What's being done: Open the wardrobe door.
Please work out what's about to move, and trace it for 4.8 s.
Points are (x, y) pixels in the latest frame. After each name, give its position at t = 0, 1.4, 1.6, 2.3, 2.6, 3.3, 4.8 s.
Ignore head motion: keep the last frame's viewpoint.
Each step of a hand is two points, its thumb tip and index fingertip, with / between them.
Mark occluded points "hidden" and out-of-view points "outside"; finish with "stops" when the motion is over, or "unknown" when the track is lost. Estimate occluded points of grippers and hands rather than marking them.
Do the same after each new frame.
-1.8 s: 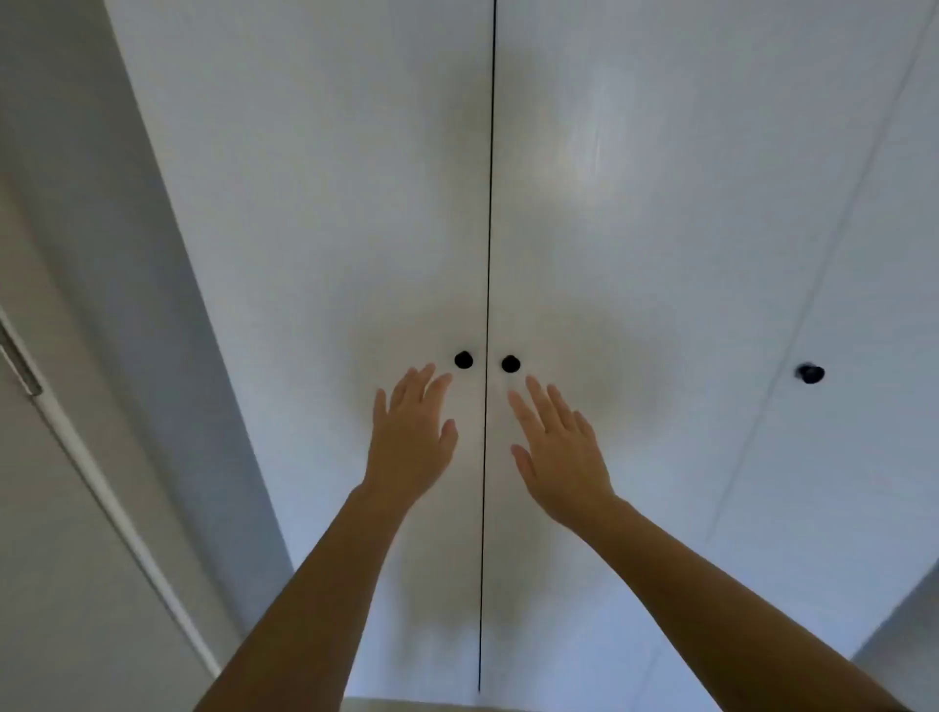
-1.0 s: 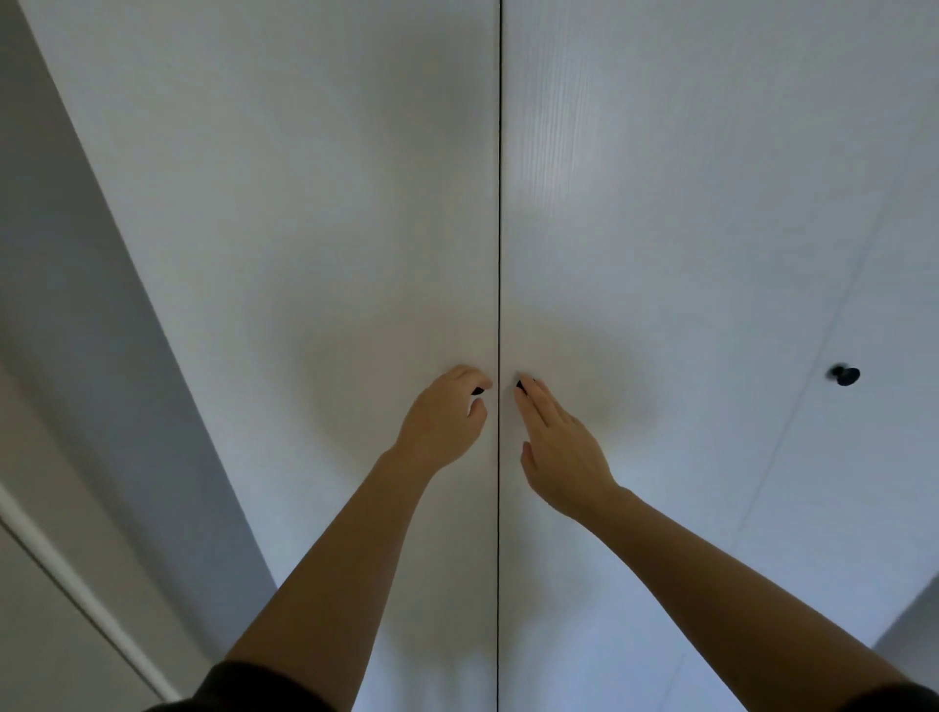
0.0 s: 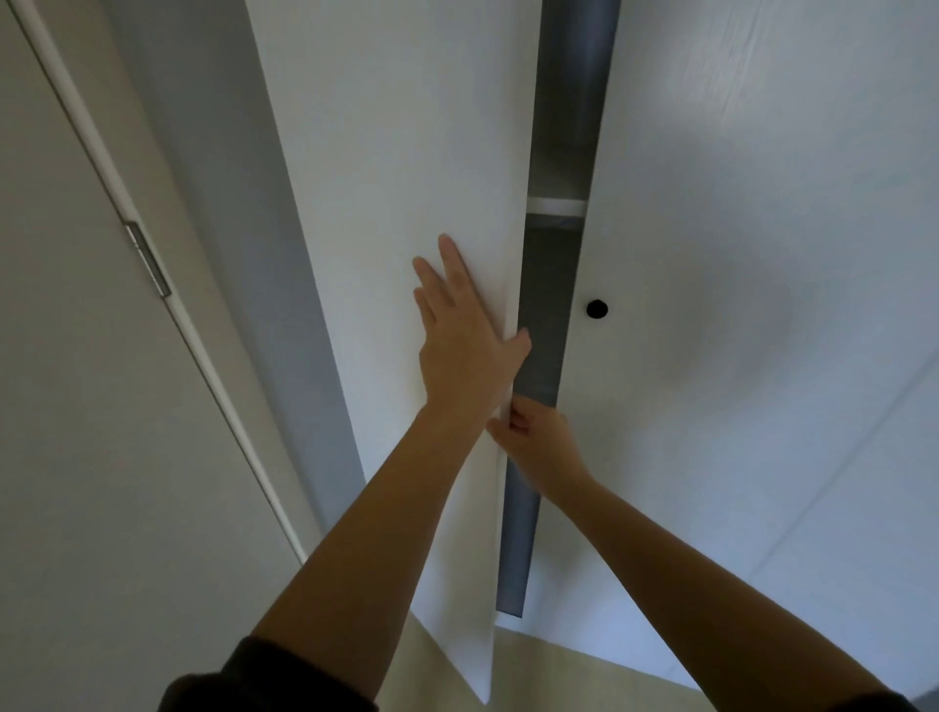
white wardrobe door, left-hinged: (411, 301) (306, 328) (301, 331) (291, 345) (268, 348) stops
white wardrobe door, right-hinged: (741, 323) (741, 323) (741, 323) (741, 323) (741, 323) (741, 323) (783, 353)
left hand: (539, 318)/(448, 243) (77, 420)/(86, 405) (37, 419)/(68, 396) (63, 427)/(23, 371) (161, 481)/(43, 425) (540, 384)/(516, 333) (617, 446)/(579, 458)
right hand: (489, 419)/(498, 432) (131, 509)/(206, 445) (105, 501)/(186, 441) (145, 523)/(232, 451) (337, 496)/(386, 442) (597, 345)/(619, 313) (653, 338)/(644, 301)

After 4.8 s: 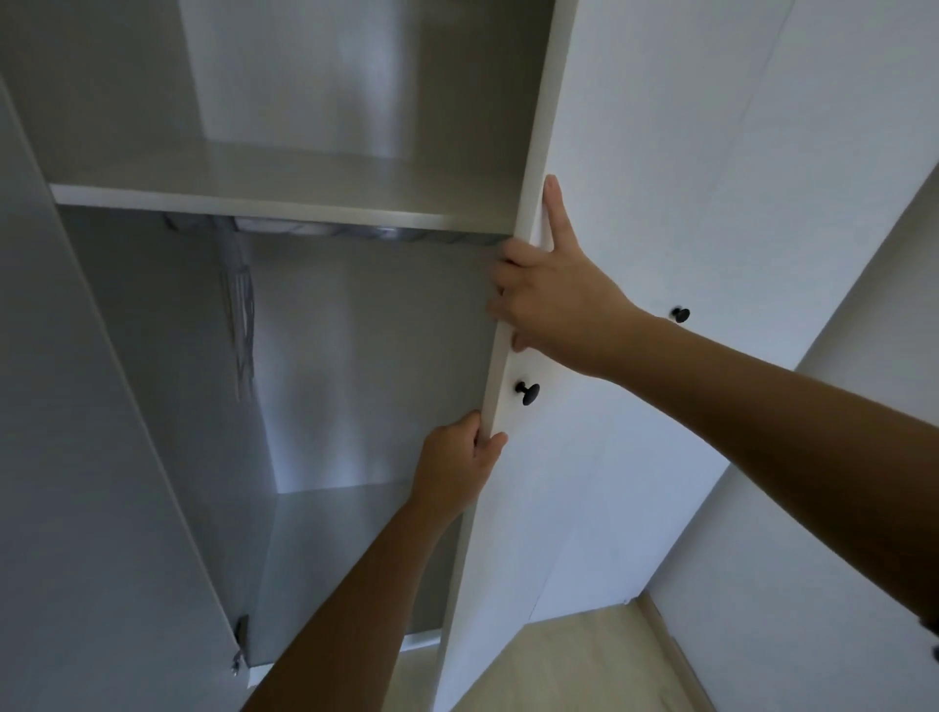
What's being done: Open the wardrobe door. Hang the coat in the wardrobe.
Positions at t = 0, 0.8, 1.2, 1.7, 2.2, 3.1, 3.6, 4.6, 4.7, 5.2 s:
white wardrobe door, right-hinged: (602, 330) (915, 489) outside outside (892, 369) outside hidden hidden hidden hidden
left hand: (498, 433)/(474, 453) (746, 551)/(713, 457) (849, 562)/(771, 467) (901, 547)/(810, 464) (916, 546)/(809, 464) outside unknown
right hand: (520, 333)/(507, 302) (805, 343)/(862, 275) outside/(936, 357) outside outside unknown

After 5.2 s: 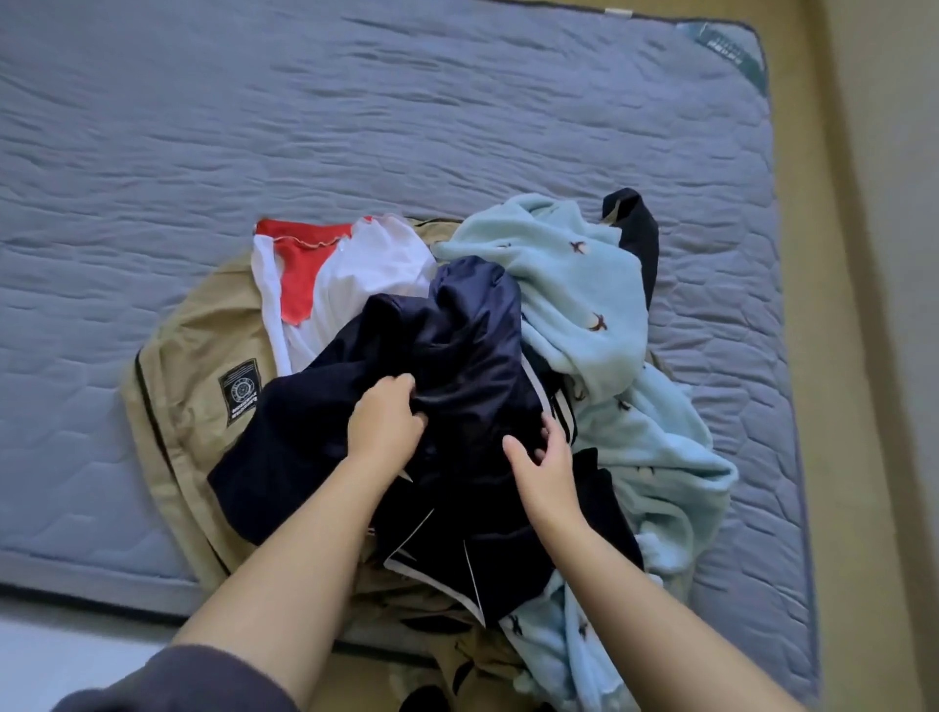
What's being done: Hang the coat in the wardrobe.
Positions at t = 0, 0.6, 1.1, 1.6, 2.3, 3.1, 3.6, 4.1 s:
navy garment with white stripes: (440, 426) (426, 434) (612, 245) (556, 342) (646, 322) stops
light blue patterned fleece garment: (558, 286) (558, 286) (558, 286) (558, 286) (558, 286) (527, 271) (592, 197) (513, 215)
left hand: (415, 410)/(411, 401) (438, 471)/(489, 422) (663, 316)/(646, 263) (561, 431)/(528, 360) (550, 318)/(561, 309) (504, 408)/(511, 378) (588, 303)/(546, 207) outside
right hand: (504, 439)/(541, 409) (447, 404)/(458, 360) outside (725, 298)/(729, 235) (807, 173)/(805, 138) (611, 341)/(613, 336) (734, 38)/(657, 89) (788, 46)/outside

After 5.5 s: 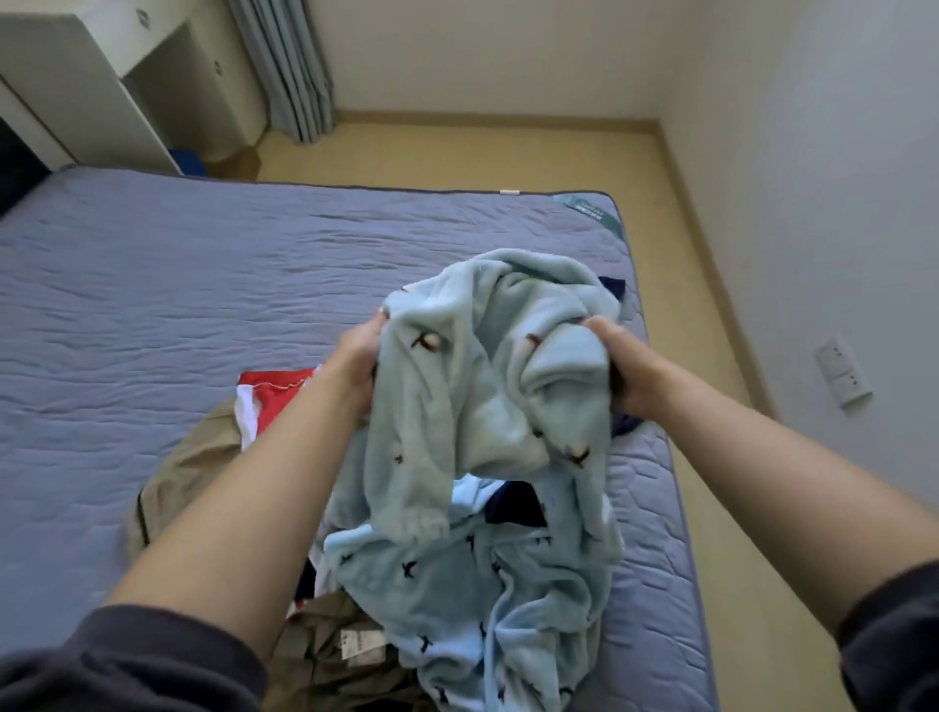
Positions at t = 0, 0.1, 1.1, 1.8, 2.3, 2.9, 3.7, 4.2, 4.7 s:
light blue patterned fleece garment: (491, 382) (475, 400) (559, 314) stops
light blue patterned fleece garment: (484, 602) (484, 602) (484, 602) (390, 511) (72, 454) (50, 581) (69, 560) stops
olive-brown coat with paper tags: (345, 653) (345, 653) (345, 653) (345, 653) (345, 653) (345, 653) (415, 579) (425, 582) (402, 585)
left hand: (397, 306)/(424, 315) (440, 309)/(453, 310) (429, 521)/(423, 484) (291, 430)/(314, 416) outside (106, 582)/(112, 546) (384, 542)/(382, 542) (379, 528)/(375, 488) (375, 506)/(381, 497)
right hand: (568, 328)/(545, 344) (520, 347)/(510, 350) (519, 487)/(531, 449) (382, 475)/(376, 472) (19, 362)/outside (214, 520)/(212, 511) (451, 527)/(451, 536) (477, 547)/(480, 557) (409, 469)/(401, 476)

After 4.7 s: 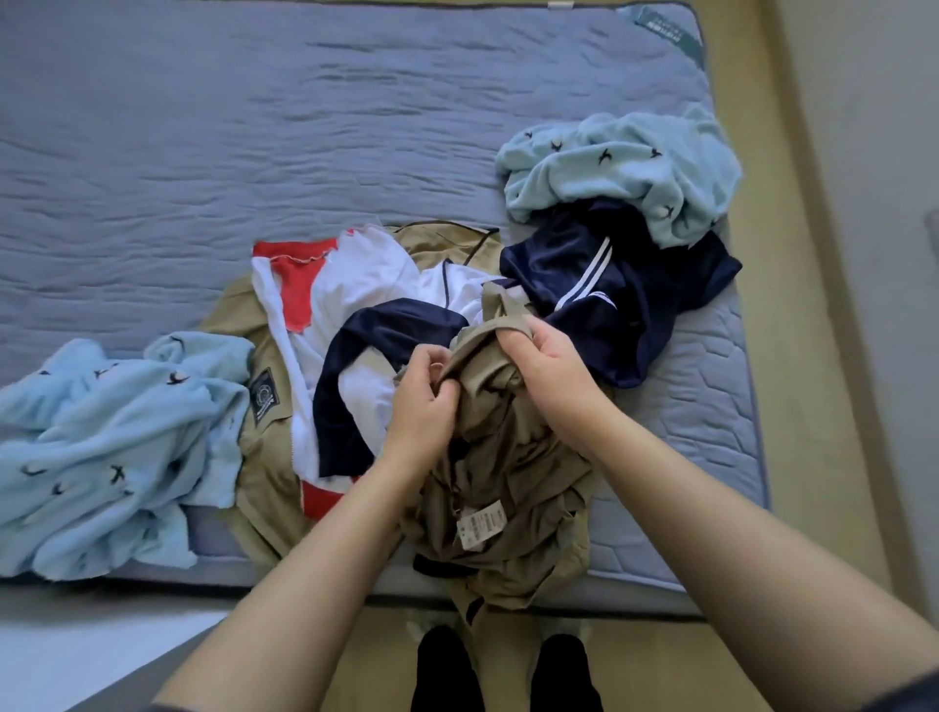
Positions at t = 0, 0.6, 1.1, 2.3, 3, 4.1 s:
right hand: (502, 330)/(488, 341) (602, 377)/(647, 412) unknown

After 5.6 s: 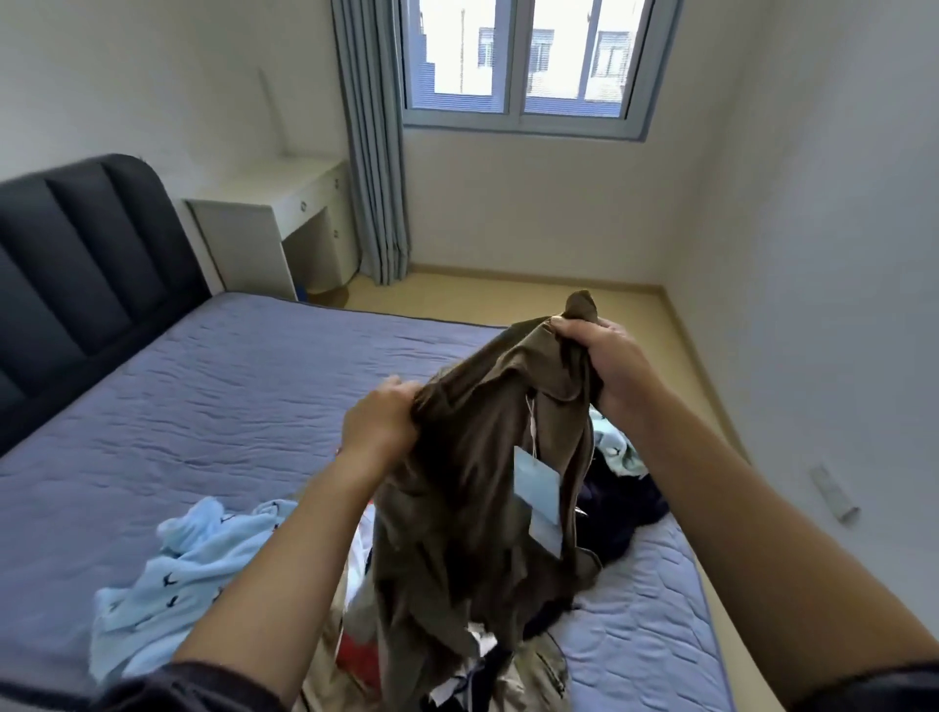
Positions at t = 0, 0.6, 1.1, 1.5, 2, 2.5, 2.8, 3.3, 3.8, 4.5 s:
olive-brown coat with paper tags: (477, 506) (477, 500) (477, 523) (483, 536) (477, 537) (494, 551) (520, 489) (481, 524) (468, 533) (468, 533)
left hand: (410, 413)/(420, 403) (353, 380)/(360, 396) (337, 370)/(318, 375) (264, 428)/(256, 431) (323, 414)/(311, 434) (445, 354)/(444, 372) (441, 221)/(453, 249) (420, 381)/(432, 394) (427, 548)/(431, 552) (394, 659)/(380, 674)
right hand: (547, 325)/(547, 328) (626, 320)/(612, 325) (658, 351)/(658, 371) (700, 367)/(702, 387) (698, 390)/(698, 412) (611, 358)/(591, 373) (680, 176)/(669, 208) (538, 378)/(535, 382) (508, 545)/(501, 549) (510, 704)/(503, 704)

